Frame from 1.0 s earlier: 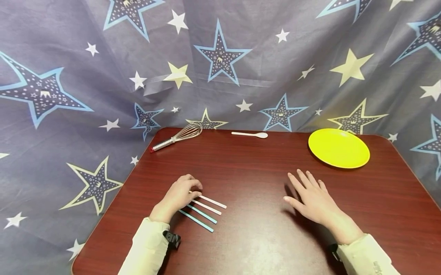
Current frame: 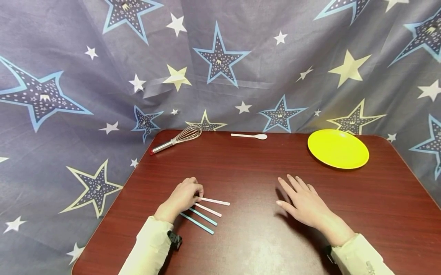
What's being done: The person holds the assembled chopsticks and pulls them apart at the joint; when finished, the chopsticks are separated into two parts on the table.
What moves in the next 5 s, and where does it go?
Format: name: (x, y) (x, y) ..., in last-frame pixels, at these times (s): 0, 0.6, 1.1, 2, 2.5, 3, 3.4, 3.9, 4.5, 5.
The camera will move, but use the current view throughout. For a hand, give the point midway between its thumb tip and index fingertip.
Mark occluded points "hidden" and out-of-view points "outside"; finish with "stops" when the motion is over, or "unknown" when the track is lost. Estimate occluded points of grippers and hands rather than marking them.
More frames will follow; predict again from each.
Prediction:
pink chopstick handle section: (216, 202) (231, 193) (253, 193) (265, 195) (268, 195) (268, 196) (268, 197) (277, 192) (294, 189) (302, 191)
pink chopstick tip section: hidden hidden (234, 193) (258, 195) (264, 196) (264, 196) (264, 197) (259, 191) (251, 180) (251, 174)
left hand: (196, 198) (211, 193) (230, 192) (255, 193) (260, 195) (260, 196) (261, 196) (255, 192) (244, 181) (245, 175)
right hand: (273, 189) (270, 188) (264, 188) (260, 195) (265, 197) (265, 197) (264, 198) (270, 193) (287, 190) (298, 192)

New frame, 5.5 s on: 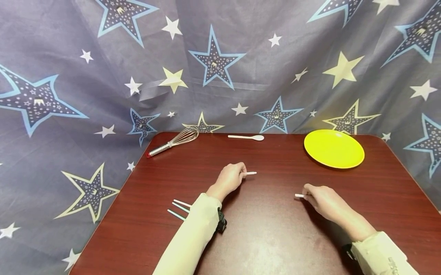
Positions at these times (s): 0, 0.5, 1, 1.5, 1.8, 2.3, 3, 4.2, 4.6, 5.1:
pink chopstick handle section: (301, 196) (301, 204) (300, 204) (301, 202) (302, 199) (302, 199) hidden (311, 202) stops
left hand: (241, 174) (244, 174) (242, 174) (241, 176) (241, 176) (241, 176) (233, 178) (203, 196) (193, 204) (191, 206)
right hand: (300, 197) (299, 204) (297, 205) (298, 202) (300, 200) (300, 199) (288, 196) (262, 201) (256, 202) (254, 203)

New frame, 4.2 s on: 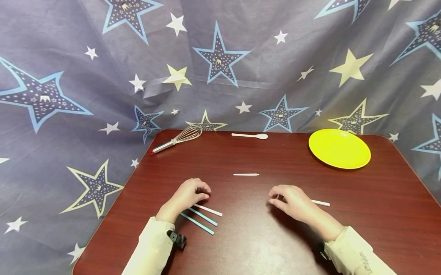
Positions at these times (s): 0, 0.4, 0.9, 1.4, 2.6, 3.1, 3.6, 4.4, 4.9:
pink chopstick handle section: (209, 209) (209, 209) (208, 209) (210, 208) (239, 200) (254, 200) (260, 200) stops
left hand: (206, 194) (195, 202) (193, 204) (194, 204) (220, 197) (236, 198) (246, 199) (252, 202) (253, 201)
right hand: (265, 200) (259, 201) (257, 202) (258, 203) (254, 197) (252, 198) (250, 202) (257, 204) (256, 201)

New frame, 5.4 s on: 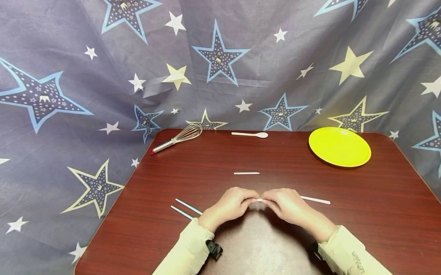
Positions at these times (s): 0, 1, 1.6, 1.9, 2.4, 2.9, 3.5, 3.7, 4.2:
pink chopstick handle section: (261, 200) (269, 198) (283, 190) (289, 190) (298, 190) (305, 190) (306, 191) stops
pink chopstick tip section: (258, 199) (255, 197) (248, 187) (248, 185) (249, 179) (251, 176) stops
left hand: (255, 200) (251, 198) (242, 189) (241, 185) (241, 179) (242, 176) stops
right hand: (258, 202) (263, 198) (277, 190) (285, 189) (295, 191) (303, 190) (304, 192) stops

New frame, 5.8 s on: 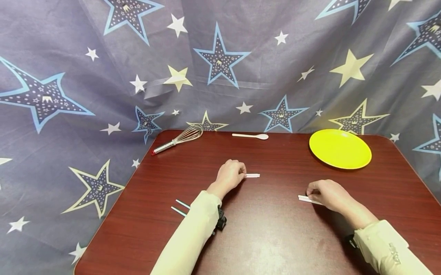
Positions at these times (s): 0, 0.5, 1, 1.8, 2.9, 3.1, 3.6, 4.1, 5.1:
pink chopstick handle section: (306, 197) hidden hidden (319, 201) stops
blue chopstick handle section: (208, 220) (208, 220) (208, 220) (208, 220) (209, 215) (211, 212) (218, 208) (233, 207) (263, 206)
blue chopstick tip section: (183, 204) (183, 204) (183, 204) hidden hidden hidden hidden hidden (255, 205)
left hand: (240, 175) (235, 178) (225, 185) (204, 201) (195, 212) (197, 211) (204, 206) (219, 205) (254, 204)
right hand: (304, 196) (295, 194) (283, 195) (273, 197) (271, 200) (271, 200) (270, 201) (267, 202) (260, 207)

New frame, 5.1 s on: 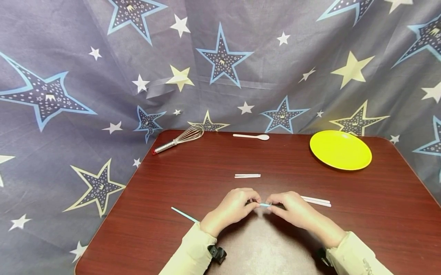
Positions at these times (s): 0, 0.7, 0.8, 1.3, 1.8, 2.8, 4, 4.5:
blue chopstick handle section: (266, 205) (269, 203) (270, 203) (272, 203) (271, 202) (271, 202) (286, 195) (295, 197)
blue chopstick tip section: (258, 204) (258, 202) (260, 202) (263, 202) (267, 202) (268, 202) (254, 189) (252, 183)
left hand: (255, 204) (258, 203) (260, 203) (262, 202) (265, 202) (264, 202) (248, 189) (243, 182)
right hand: (262, 207) (266, 204) (265, 205) (267, 204) (268, 204) (269, 205) (281, 195) (293, 198)

